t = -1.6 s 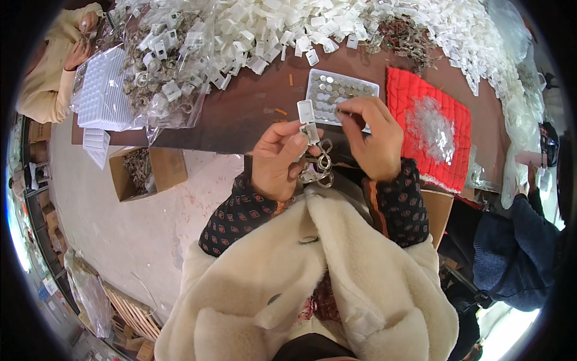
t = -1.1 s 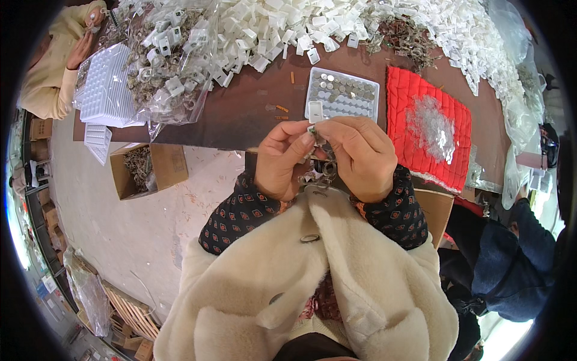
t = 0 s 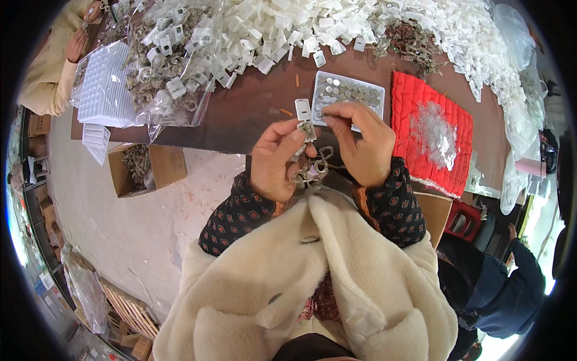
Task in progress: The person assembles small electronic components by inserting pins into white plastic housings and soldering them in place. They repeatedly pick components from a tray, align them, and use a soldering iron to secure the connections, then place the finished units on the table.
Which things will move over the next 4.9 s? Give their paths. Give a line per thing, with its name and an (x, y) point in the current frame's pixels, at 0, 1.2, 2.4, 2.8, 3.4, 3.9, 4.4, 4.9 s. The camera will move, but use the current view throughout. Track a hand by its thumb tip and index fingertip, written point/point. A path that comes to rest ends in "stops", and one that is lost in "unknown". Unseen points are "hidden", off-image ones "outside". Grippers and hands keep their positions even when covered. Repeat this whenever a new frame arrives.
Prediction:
white plastic battery case with LED wire: (307, 125) (312, 146) (318, 152) (341, 159) (322, 164) (319, 159) (329, 162) hidden
left hand: (294, 134)/(296, 123) (295, 138)/(312, 126) (308, 147)/(318, 137) (326, 157)/(331, 149) (329, 161)/(330, 150) (325, 158)/(326, 149) (330, 161)/(329, 150) (151, 18)/(147, 8)
right hand: (330, 118)/(329, 110) (324, 157)/(320, 145) (383, 159)/(384, 145) (358, 170)/(361, 160) (348, 182)/(344, 160) (345, 181)/(339, 154) (351, 165)/(349, 159) (380, 142)/(386, 125)

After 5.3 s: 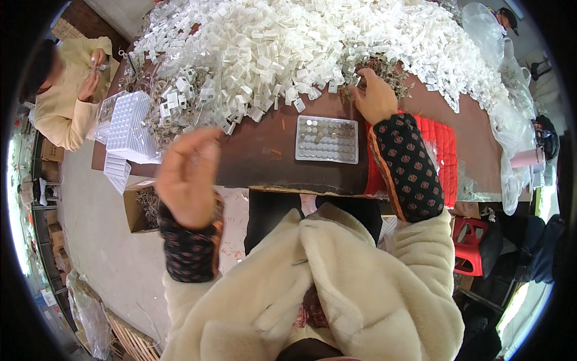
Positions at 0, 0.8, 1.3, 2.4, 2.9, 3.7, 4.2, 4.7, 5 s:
coiled LED wire with small circuit board: hidden (319, 156) (277, 146) (311, 176) (298, 173) (335, 161) (347, 177) (338, 188) (335, 190)
coiled LED wire with small circuit board: hidden (304, 154) (267, 169) (267, 134) stops
white hinged plastic battery case: hidden hidden hidden hidden hidden hidden (307, 159) (298, 169) (291, 167)
left hand: (208, 146)/(207, 132) (289, 146)/(295, 137) (254, 141)/(259, 135) (277, 177)/(280, 155) (286, 174)/(283, 158) (283, 104)/(283, 102) (305, 172)/(306, 154) (304, 184)/(293, 174) (299, 184)/(288, 174)
right hand: (354, 87)/(360, 76) (324, 149)/(321, 137) (280, 136)/(277, 126) (296, 181)/(294, 169) (311, 184)/(302, 171) (341, 164)/(341, 159) (332, 176)/(331, 168) (320, 182)/(318, 174) (314, 189)/(309, 175)

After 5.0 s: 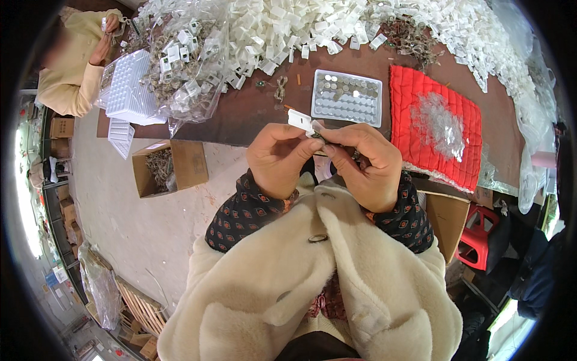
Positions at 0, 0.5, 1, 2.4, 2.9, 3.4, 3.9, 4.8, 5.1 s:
coiled LED wire with small circuit board: (355, 154) (353, 145) (307, 157) (315, 144) (317, 147) (318, 139) (321, 144) (314, 142) (316, 142)
white hinged plastic battery case: (306, 124) (308, 123) (293, 115) (300, 110) (305, 110) (317, 103) (315, 102) (301, 104) (302, 105)
left hand: (314, 144)/(302, 132) (314, 143)/(299, 133) (291, 129)/(284, 118) (293, 124)/(291, 113) (299, 124)/(295, 113) (309, 113)/(308, 103) (310, 117)/(308, 105) (296, 116)/(294, 107) (292, 115)/(293, 106)
right hand: (331, 150)/(327, 133) (334, 142)/(338, 134) (326, 144)/(328, 134) (330, 101)/(326, 92) (325, 124)/(318, 114) (333, 115)/(330, 104) (332, 117)/(323, 105) (327, 105)/(318, 89) (331, 94)/(326, 84)

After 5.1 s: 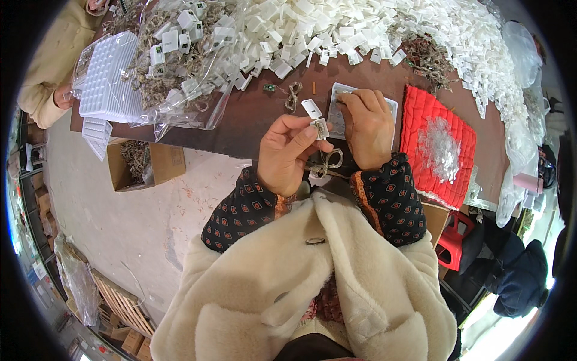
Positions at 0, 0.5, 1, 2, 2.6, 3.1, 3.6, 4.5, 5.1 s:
coiled LED wire with small circuit board: (328, 162) (324, 163) (325, 173) (314, 198) (312, 196) (316, 196) (319, 186) (347, 197) (323, 192)
white hinged plastic battery case: (316, 120) (312, 119) (319, 128) (329, 158) (328, 156) (325, 155) (326, 152) (353, 169) (326, 169)
left hand: (305, 129)/(306, 119) (299, 128)/(303, 120) (309, 139)/(310, 131) (309, 151)/(325, 143) (308, 149)/(320, 143) (312, 149)/(330, 154) (313, 140)/(329, 150) (341, 167)/(342, 160) (317, 161)/(320, 151)
right hand: (345, 108)/(343, 97) (349, 105)/(344, 95) (336, 136)/(334, 130) (340, 173)/(340, 163) (339, 169)/(339, 158) (335, 169)/(336, 160) (405, 165)/(408, 155) (366, 173)/(368, 165) (342, 168)/(341, 158)

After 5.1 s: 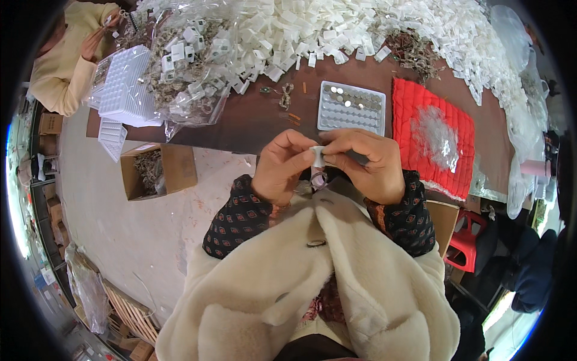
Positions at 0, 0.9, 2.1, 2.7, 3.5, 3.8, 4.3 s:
coiled LED wire with small circuit board: (286, 96) (322, 135) (347, 136) (342, 137) (363, 156) (354, 161) (354, 154)
white hinged plastic battery case: hidden hidden hidden (282, 77) (316, 132) (309, 127) (315, 133)
left hand: (308, 149)/(312, 141) (307, 146)/(311, 138) (276, 80)/(269, 75) (283, 83)/(277, 73) (322, 151)/(311, 138) (317, 151)/(301, 138) (318, 155)/(302, 144)
right hand: (332, 154)/(329, 143) (329, 142)/(330, 123) (353, 141)/(353, 134) (349, 144)/(349, 135) (339, 151)/(338, 139) (332, 155)/(331, 143) (336, 155)/(345, 147)

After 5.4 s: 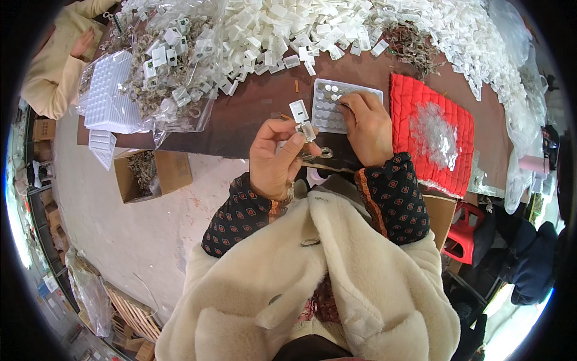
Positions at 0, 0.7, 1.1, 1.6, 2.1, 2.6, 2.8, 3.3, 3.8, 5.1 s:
coiled LED wire with small circuit board: (317, 154) (310, 163) (315, 170) (313, 162) (317, 164) (297, 188) (309, 185) (306, 183) (314, 185) (326, 193)
white hinged plastic battery case: (303, 122) (309, 122) (313, 126) (310, 124) (318, 127) (315, 131) (328, 141) (317, 147) (325, 154) (345, 163)
left hand: (295, 134)/(293, 126) (300, 138)/(301, 127) (302, 139)/(306, 130) (297, 132)/(301, 125) (304, 136)/(306, 128) (301, 139)/(306, 133) (311, 144)/(316, 138) (301, 138)/(316, 130) (310, 145)/(317, 145) (336, 159)/(337, 149)
right hand: (345, 109)/(342, 95) (327, 137)/(323, 126) (328, 147)/(320, 128) (351, 123)/(344, 105) (340, 131)/(337, 122) (331, 154)/(329, 134) (334, 132)/(328, 121) (329, 159)/(324, 153) (360, 170)/(361, 151) (359, 166)/(362, 159)

